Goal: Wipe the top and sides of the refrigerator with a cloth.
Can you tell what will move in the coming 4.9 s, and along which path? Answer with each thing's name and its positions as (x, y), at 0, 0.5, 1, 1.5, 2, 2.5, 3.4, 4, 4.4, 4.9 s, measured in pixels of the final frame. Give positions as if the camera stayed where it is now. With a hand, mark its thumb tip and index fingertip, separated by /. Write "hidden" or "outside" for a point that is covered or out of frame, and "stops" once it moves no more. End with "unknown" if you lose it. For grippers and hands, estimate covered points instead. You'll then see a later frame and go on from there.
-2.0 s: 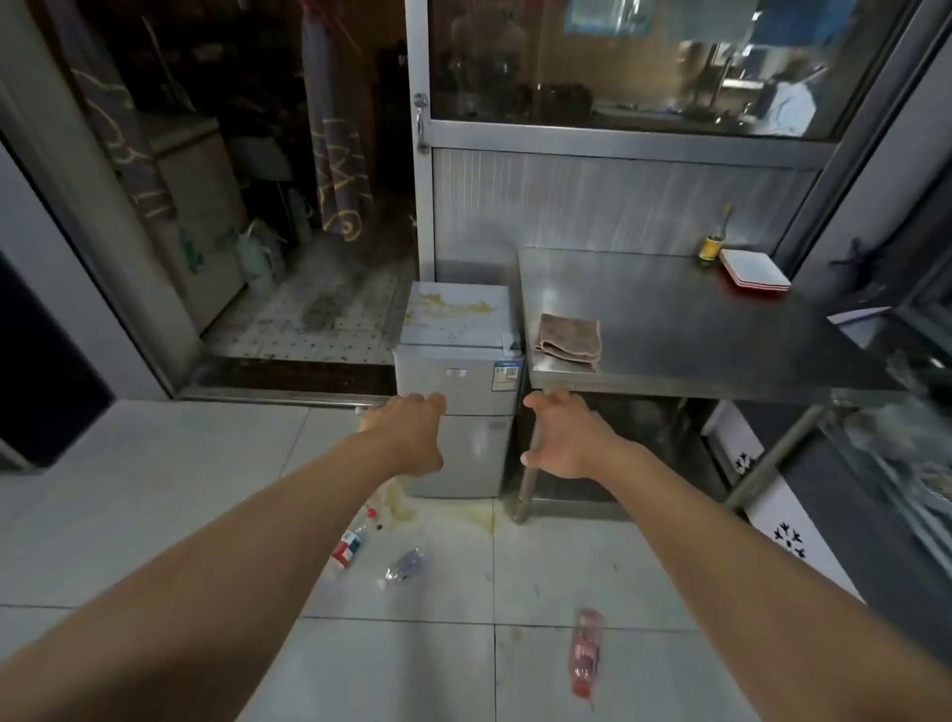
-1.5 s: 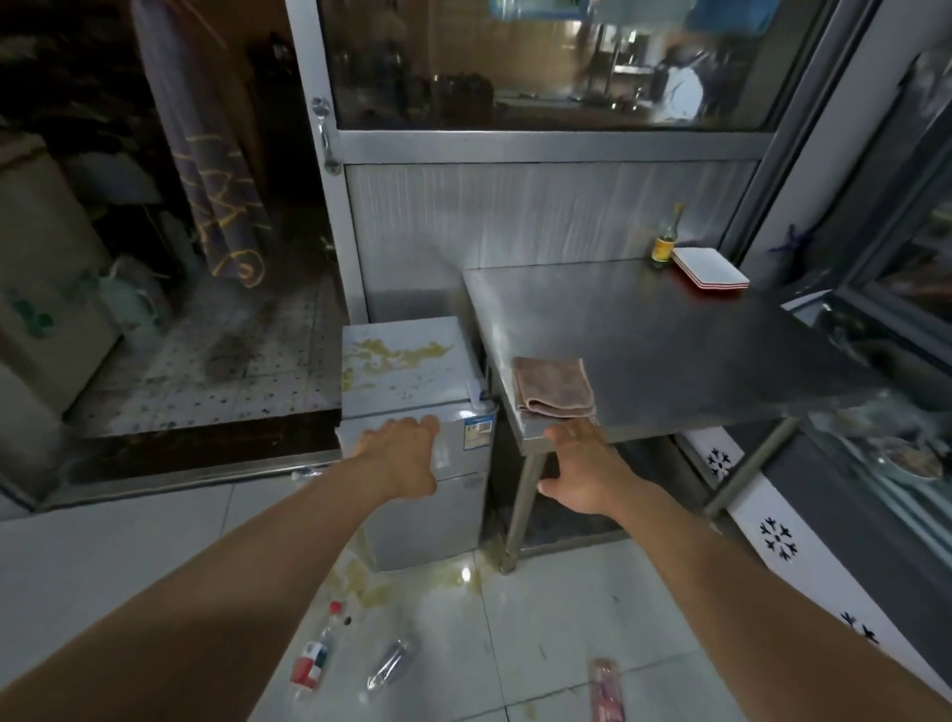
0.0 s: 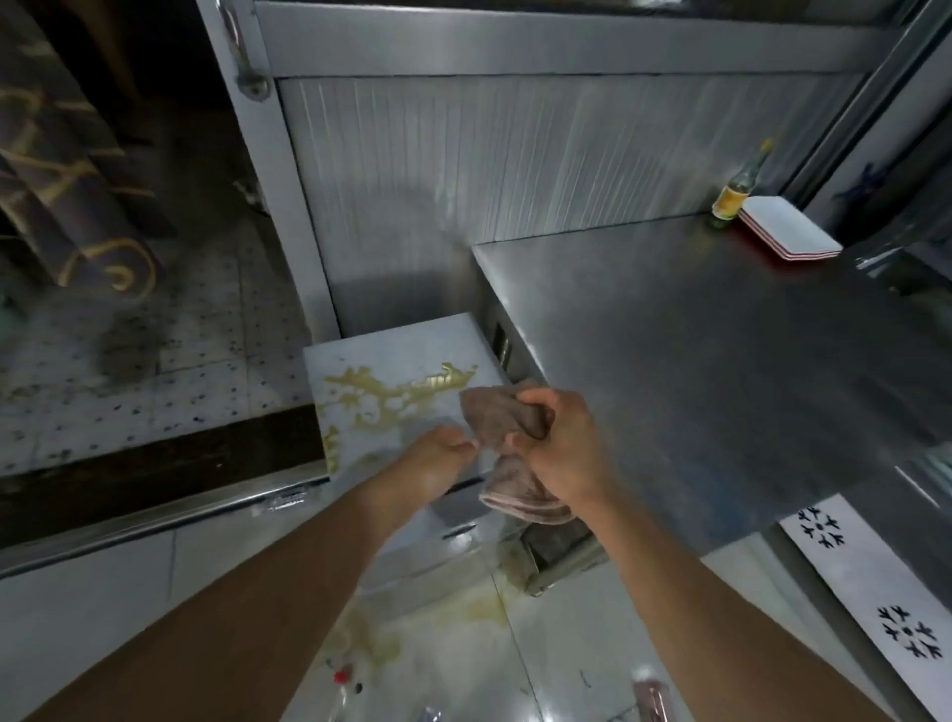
brown cloth: (510, 447) (433, 431) (476, 323) (461, 360) (438, 321) (401, 330) (311, 357) (322, 400) (364, 381) (444, 370)
left hand: (475, 441)/(477, 450) (411, 373)/(393, 357) (414, 336)/(420, 315) (386, 367)/(394, 338) (385, 358)/(391, 331) (313, 368)/(319, 345) (280, 393)/(275, 361) (297, 392)/(295, 358) (333, 396)/(334, 361) (355, 401)/(360, 366)
right hand: (506, 435)/(513, 399) (445, 428)/(449, 428) (492, 342)/(488, 320) (459, 380)/(455, 344) (442, 328)/(437, 305) (401, 338)/(398, 315) (310, 359)/(299, 346) (336, 423)/(310, 413) (370, 401)/(356, 375) (439, 384)/(440, 358)

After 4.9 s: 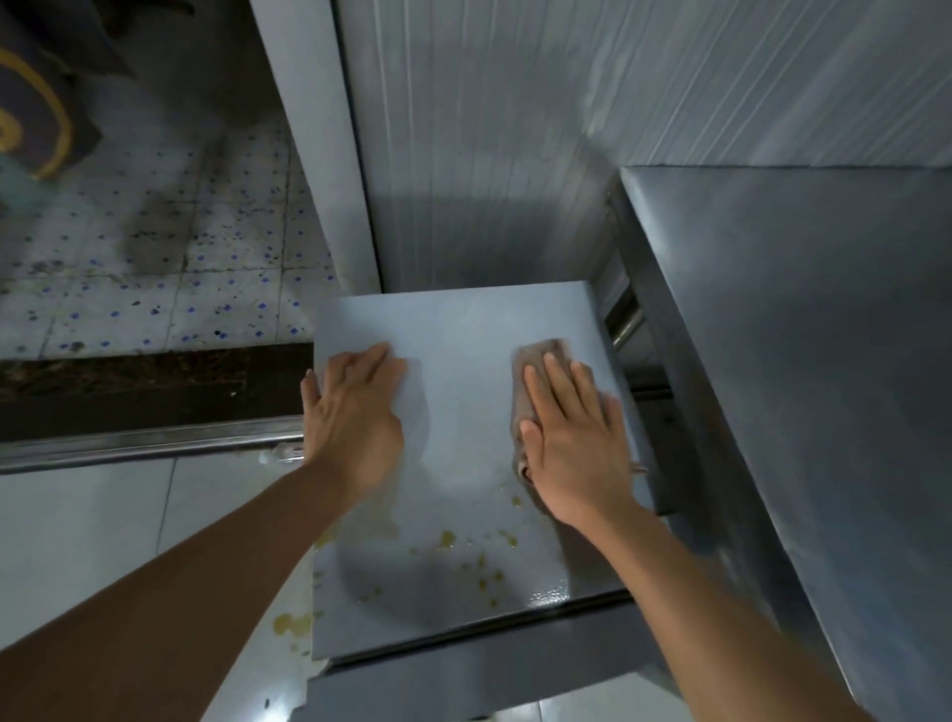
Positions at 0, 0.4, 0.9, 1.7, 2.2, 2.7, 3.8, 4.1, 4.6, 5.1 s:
brown cloth: (535, 384) (562, 399) (431, 447) (360, 477) (338, 439) (335, 525) (613, 469) (662, 545) (658, 569) (472, 579)
left hand: (382, 408)/(400, 350) (401, 414)/(422, 362) (346, 465)/(369, 405) (297, 483)/(317, 407) (244, 521)/(265, 440) (276, 559)/(301, 471) (425, 560)/(472, 502) (401, 595)/(437, 534) (350, 664)/(379, 601) (309, 677)/(309, 579)
right hand: (527, 413)/(532, 361) (550, 434)/(561, 380) (403, 502)/(415, 435) (359, 540)/(359, 467) (321, 499)/(319, 436) (330, 563)/(337, 492) (585, 503)/(618, 451) (632, 620)/(652, 554) (617, 621)/(632, 557) (473, 660)/(469, 568)

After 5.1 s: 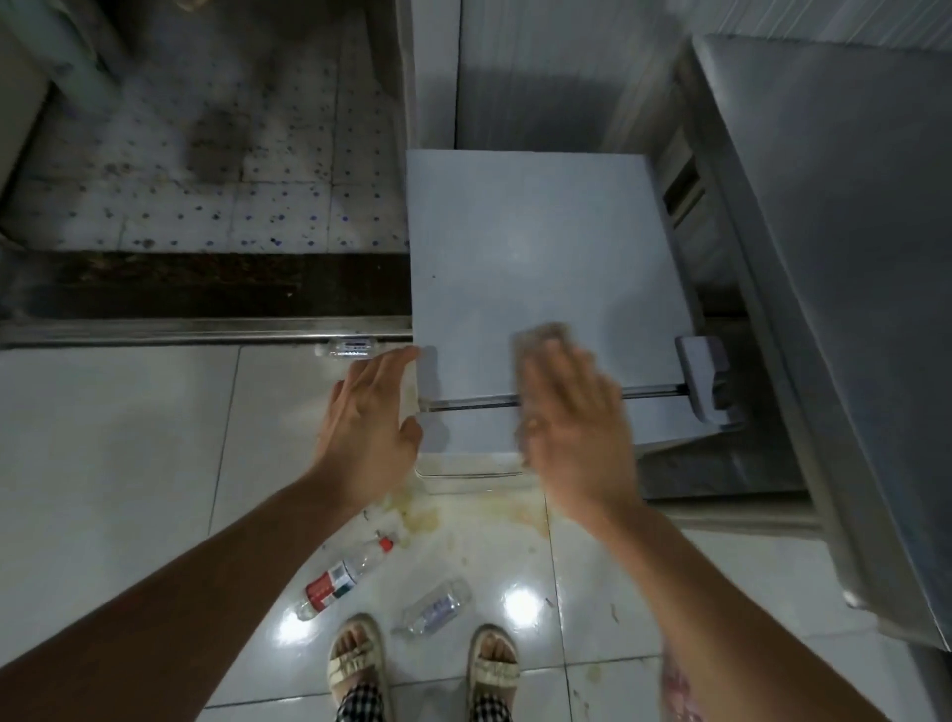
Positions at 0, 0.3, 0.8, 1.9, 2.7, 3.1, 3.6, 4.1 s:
brown cloth: (541, 357) (532, 344) (500, 382) (712, 335) (566, 334) (487, 321) (522, 319) (620, 416)
left hand: (412, 417)/(414, 344) (369, 428)/(386, 354) (401, 414)/(418, 345) (561, 406)/(562, 346) (555, 313)/(568, 305) (451, 269)/(502, 223) (453, 286)/(460, 275) (544, 385)/(557, 358)
right hand: (540, 412)/(538, 353) (511, 398)/(522, 340) (502, 447)/(496, 390) (673, 375)/(686, 318) (558, 378)/(600, 252) (546, 330)/(528, 246) (640, 219)/(700, 115) (676, 459)/(710, 451)

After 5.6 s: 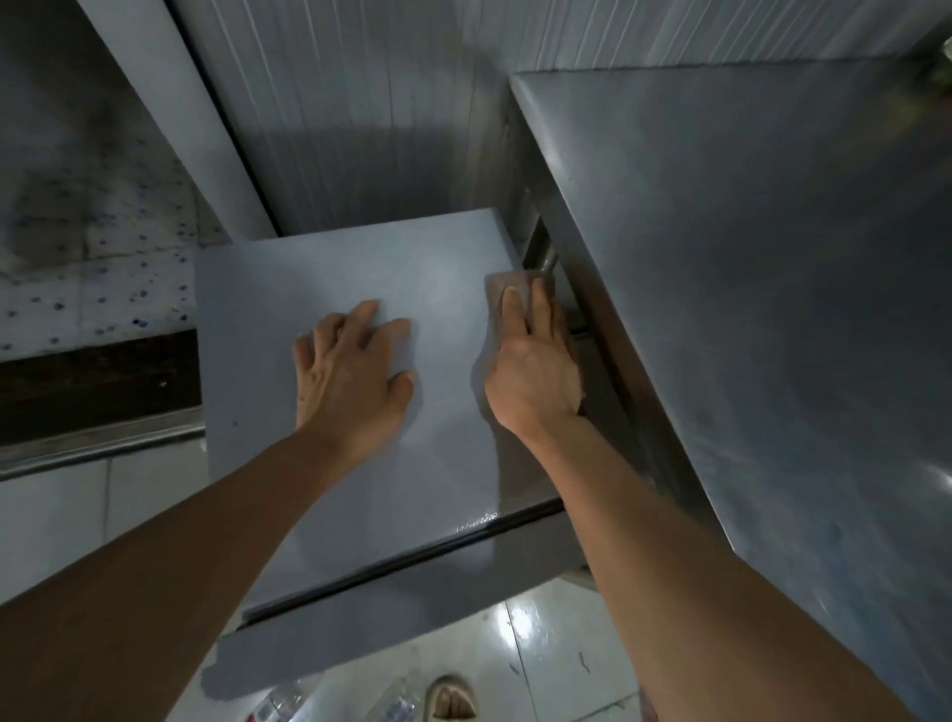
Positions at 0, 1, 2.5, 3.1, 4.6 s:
brown cloth: (516, 301) (397, 222) (361, 238) (476, 264) (200, 402)
left hand: (402, 370)/(402, 318) (292, 349)/(264, 306) (209, 432)/(207, 360) (281, 417)/(286, 365) (106, 586)/(101, 498)
right hand: (498, 353)/(511, 283) (411, 243)/(392, 210) (365, 289)/(352, 242) (461, 321)/(456, 268) (198, 491)/(190, 443)

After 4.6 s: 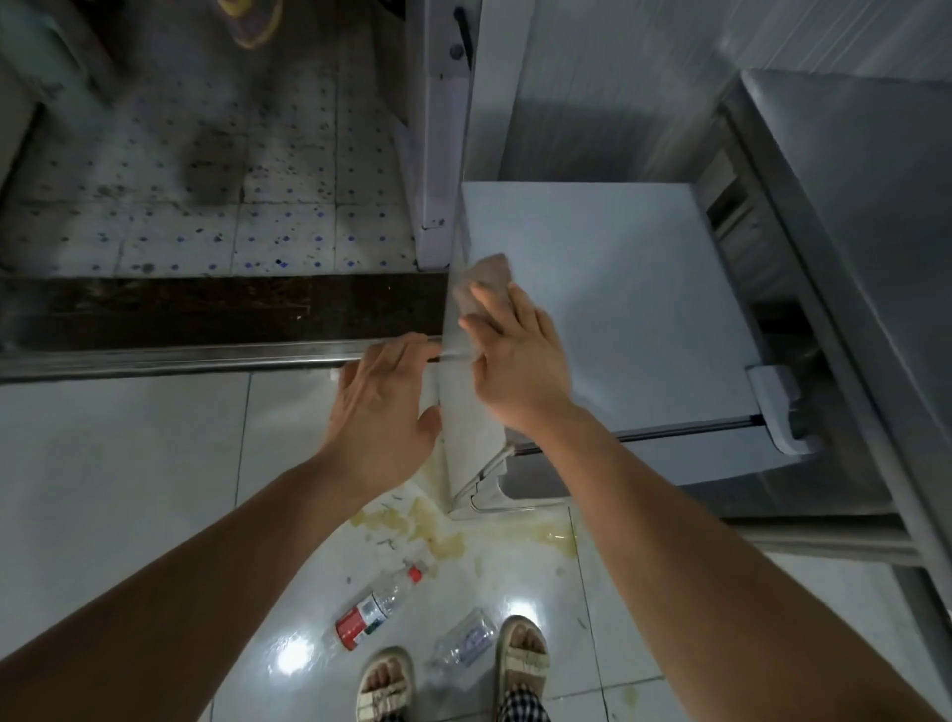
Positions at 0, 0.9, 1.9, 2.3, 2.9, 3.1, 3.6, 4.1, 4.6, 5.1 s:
brown cloth: (485, 292) (746, 389) (586, 425) (751, 438) (780, 469) (742, 470) (605, 481) (671, 486) (470, 474) (585, 475)
left hand: (434, 404)/(434, 342) (529, 466)/(542, 420) (506, 510)/(515, 445) (579, 491)/(579, 463) (570, 490)/(575, 458) (556, 494)/(555, 459) (505, 500)/(525, 470) (492, 486)/(522, 481) (437, 517)/(444, 519) (478, 524)/(503, 513)
right hand: (476, 358)/(461, 325) (722, 446)/(732, 394) (574, 499)/(579, 435) (728, 470)/(754, 429) (722, 468)/(792, 469) (694, 474)/(753, 470) (560, 496)/(590, 493) (625, 490)/(666, 487) (499, 502)/(472, 483) (570, 482)/(575, 490)

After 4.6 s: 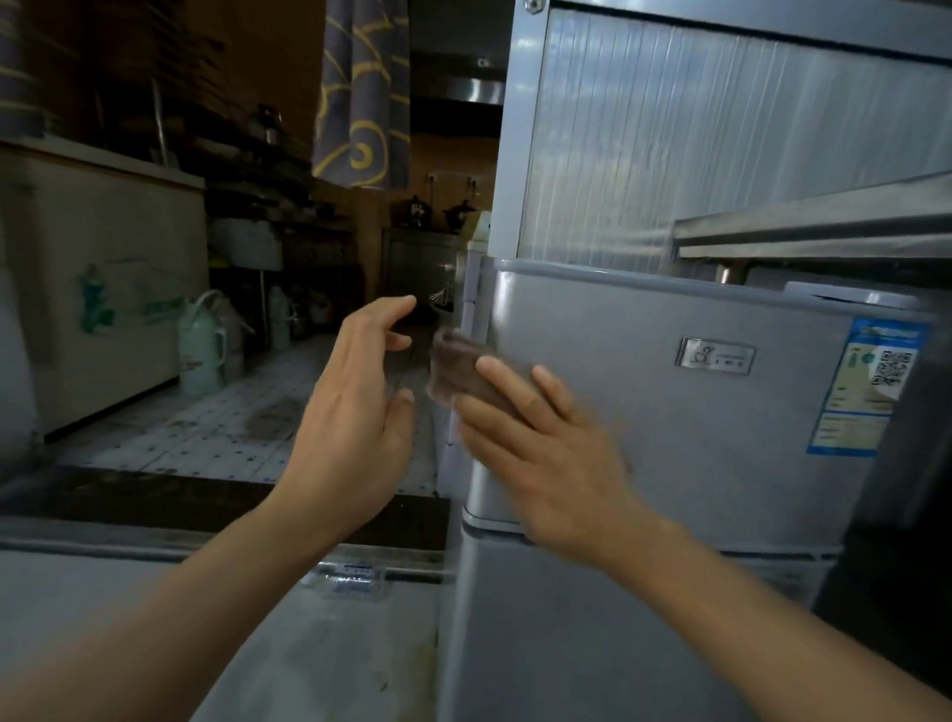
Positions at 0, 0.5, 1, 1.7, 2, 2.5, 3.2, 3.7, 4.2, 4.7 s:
brown cloth: (464, 369) (615, 317) (658, 386) (822, 537) (842, 483) (729, 526) (539, 508) (434, 603) (536, 560) (742, 599)
left hand: (408, 390)/(419, 298) (469, 431)/(504, 340) (552, 467)/(577, 374) (576, 523)/(597, 439) (572, 530)/(597, 447) (491, 550)/(501, 458) (432, 580)/(425, 478) (390, 609)/(391, 512) (476, 604)/(479, 512) (499, 595)/(499, 517)
right hand: (506, 451)/(465, 413) (610, 417)/(603, 319) (619, 468)/(644, 393) (779, 552)/(848, 514) (778, 493)/(866, 466) (709, 543)/(719, 516) (533, 525)/(531, 506) (466, 668)/(439, 635) (531, 580)/(517, 550) (730, 617)/(755, 584)

